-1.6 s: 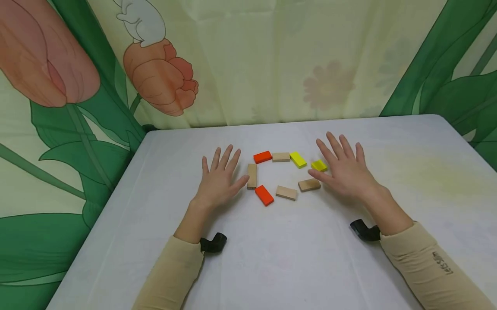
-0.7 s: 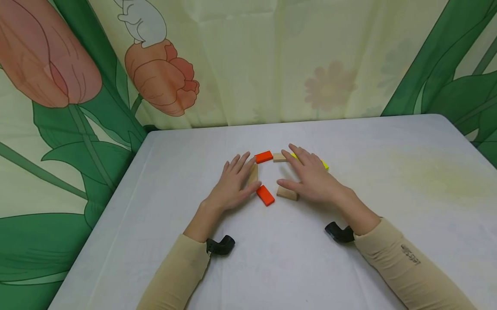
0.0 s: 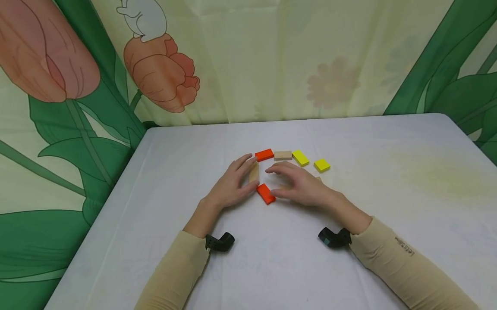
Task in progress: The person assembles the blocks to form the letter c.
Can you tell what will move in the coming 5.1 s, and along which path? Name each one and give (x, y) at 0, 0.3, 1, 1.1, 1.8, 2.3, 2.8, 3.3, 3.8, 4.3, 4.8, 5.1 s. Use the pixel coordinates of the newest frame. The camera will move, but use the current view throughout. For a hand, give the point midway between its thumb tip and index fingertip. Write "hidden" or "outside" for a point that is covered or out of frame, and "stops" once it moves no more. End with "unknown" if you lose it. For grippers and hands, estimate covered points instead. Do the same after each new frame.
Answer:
right hand: (272, 184) (269, 193) (268, 198) (268, 198) (269, 198) (271, 199) (273, 199) (272, 200) stops

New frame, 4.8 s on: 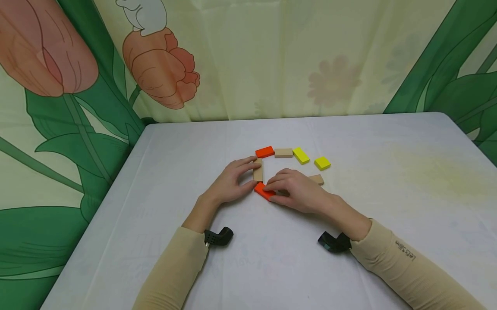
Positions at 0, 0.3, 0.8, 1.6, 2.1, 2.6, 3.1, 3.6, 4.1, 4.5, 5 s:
right hand: (270, 197) (270, 197) (272, 192) (284, 187) (294, 190) (295, 192) (295, 192) (295, 193) (295, 196) stops

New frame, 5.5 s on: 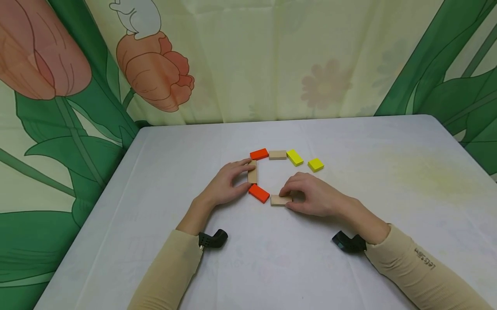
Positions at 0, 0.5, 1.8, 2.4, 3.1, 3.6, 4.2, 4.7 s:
right hand: (287, 203) (285, 204) (284, 205) (285, 205) (286, 198) (295, 189) (305, 184) (307, 186)

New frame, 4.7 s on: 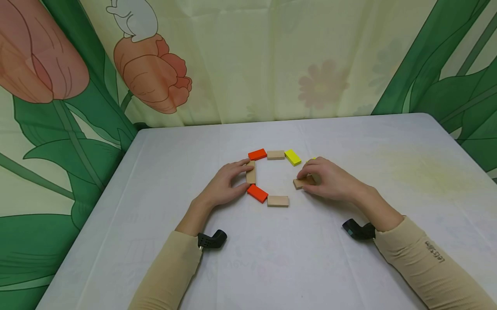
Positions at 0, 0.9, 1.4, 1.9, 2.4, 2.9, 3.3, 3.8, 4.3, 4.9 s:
darker wooden block: (304, 183) (303, 184) (302, 183) (302, 182) (302, 183) (301, 188) (299, 191) (298, 194) stops
right hand: (304, 185) (305, 187) (305, 185) (305, 185) (304, 187) (303, 191) (301, 196) stops

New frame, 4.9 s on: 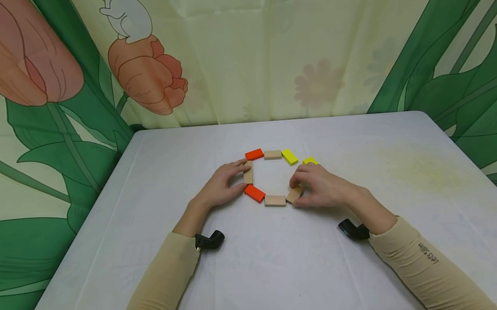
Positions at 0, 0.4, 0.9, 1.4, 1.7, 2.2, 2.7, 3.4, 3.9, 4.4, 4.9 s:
small yellow square block: (310, 161) (310, 161) (310, 161) (310, 161) (310, 161) (310, 161) (310, 161) (311, 165) (311, 167) (309, 169) (306, 173)
right hand: (297, 198) (296, 198) (297, 198) (298, 192) (301, 185) (308, 174) (313, 168) (316, 167) (317, 168) (315, 170) (311, 173)

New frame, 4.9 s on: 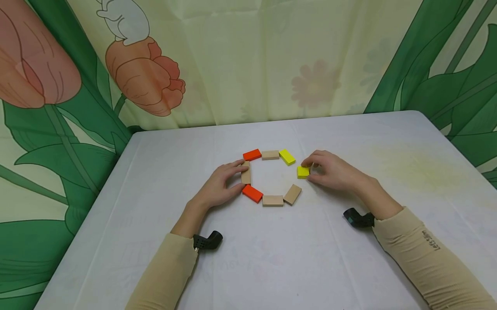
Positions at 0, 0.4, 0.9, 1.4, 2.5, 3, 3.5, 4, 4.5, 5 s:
right hand: (309, 172) (306, 176) (304, 179) (303, 180) (303, 180) (302, 181) (302, 178) (301, 171) (291, 155) (272, 148)

